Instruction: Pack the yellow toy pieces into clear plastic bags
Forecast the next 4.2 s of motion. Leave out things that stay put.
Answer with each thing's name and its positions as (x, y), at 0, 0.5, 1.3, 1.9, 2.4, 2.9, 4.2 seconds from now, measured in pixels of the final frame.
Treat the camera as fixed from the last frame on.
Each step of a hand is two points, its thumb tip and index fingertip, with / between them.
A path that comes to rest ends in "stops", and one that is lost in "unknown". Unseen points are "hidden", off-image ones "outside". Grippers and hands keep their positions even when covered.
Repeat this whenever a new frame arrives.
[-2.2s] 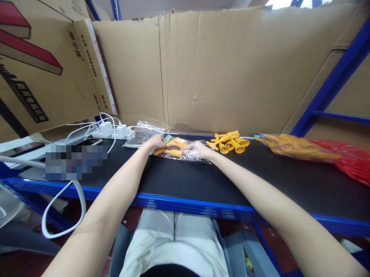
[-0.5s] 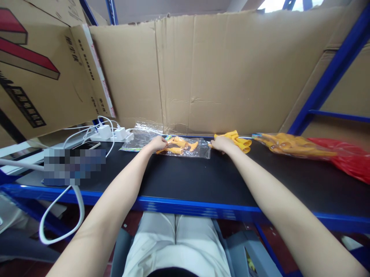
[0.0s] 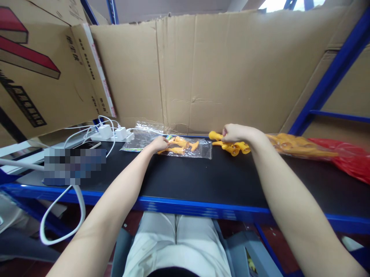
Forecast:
yellow toy horn: (219, 137) (197, 143) (188, 145) (187, 145) (185, 145) (186, 144) hidden
right hand: (224, 143)/(226, 142) (207, 148)/(204, 147) (201, 149)/(198, 149) (198, 147)/(197, 145) (198, 151)/(197, 151) (196, 149)/(195, 145) (203, 154)/(200, 153)

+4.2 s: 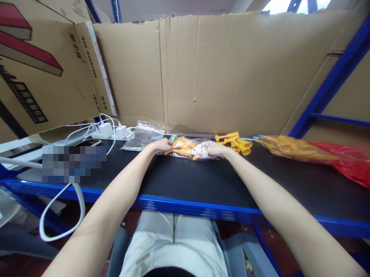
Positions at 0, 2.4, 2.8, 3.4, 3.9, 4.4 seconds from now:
right hand: (203, 154)/(200, 153) (204, 147)/(201, 143) (199, 154)/(197, 151) (195, 159)/(194, 153) (195, 156)/(194, 150) (197, 149)/(198, 146)

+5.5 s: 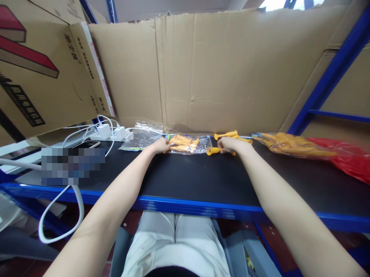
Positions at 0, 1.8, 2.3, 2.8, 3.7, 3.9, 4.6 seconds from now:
yellow toy horn: (217, 151) (190, 143) (187, 143) (187, 143) hidden hidden hidden
left hand: (169, 146)/(170, 147) (174, 142)/(172, 149) (176, 142)/(172, 147) (175, 136)/(173, 146) (178, 140)/(174, 146) (178, 142)/(175, 145) (180, 145)/(179, 142)
right hand: (224, 153)/(221, 151) (200, 145)/(197, 143) (201, 146)/(201, 144) (198, 145)/(207, 146) unknown

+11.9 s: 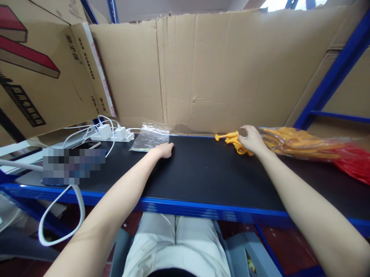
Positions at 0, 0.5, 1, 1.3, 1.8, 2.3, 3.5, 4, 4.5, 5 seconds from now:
clear plastic bag with colorful header: (150, 138) (175, 140) (176, 140) (170, 139) (168, 140) (167, 139) (167, 142) (163, 141) stops
yellow toy horn: (238, 147) (233, 142) (226, 144) (218, 145) (208, 147) (201, 145) (196, 149) (193, 150) stops
left hand: (169, 153)/(174, 147) (178, 156)/(188, 151) (171, 149)/(168, 147) (162, 149)/(165, 147) (159, 146)/(161, 145) (160, 147)/(161, 143) (161, 147)/(162, 143) (175, 142)/(169, 142) (180, 146)/(174, 148) (178, 147)/(176, 148)
right hand: (240, 136)/(240, 129) (232, 149)/(233, 147) (230, 149)/(227, 144) (227, 151)/(220, 144) (211, 153)/(210, 146) (204, 151)/(203, 144) (204, 153)/(203, 151) (202, 155)/(199, 152) (199, 156)/(197, 153) (199, 154)/(196, 151)

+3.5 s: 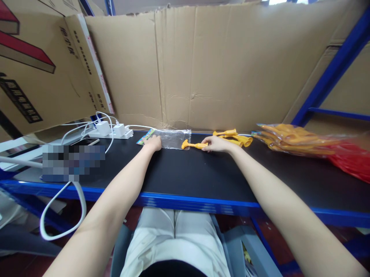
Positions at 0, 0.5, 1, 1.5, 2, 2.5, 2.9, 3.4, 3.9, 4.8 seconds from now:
clear plastic bag with colorful header: (166, 139) (162, 138) (160, 137) (160, 137) (167, 139) (175, 142) (190, 145) (188, 144) (188, 145) (178, 141)
yellow toy horn: (195, 145) (192, 147) (190, 147) (190, 147) (190, 147) (182, 146) (182, 144) (178, 147) (177, 148) (166, 145)
yellow toy horn: (234, 142) (234, 142) (234, 142) (234, 142) (234, 142) (234, 142) (234, 142) (234, 142) (234, 142) (221, 142)
left hand: (160, 144)/(161, 140) (174, 138)/(168, 139) (179, 143)/(173, 145) (177, 143)/(175, 145) (188, 142)/(187, 144) (154, 138)/(155, 135) (167, 142)/(171, 138) (168, 142)/(170, 140) (172, 138)/(171, 131) (159, 144)/(161, 137)
right hand: (203, 150)/(202, 148) (200, 151)/(198, 148) (198, 152)/(195, 149) (198, 150)/(195, 147) (191, 150)/(189, 147) (189, 151)/(188, 147) (191, 149)/(189, 146) (191, 153)/(187, 147) (192, 151)/(184, 147) (225, 148)/(227, 145)

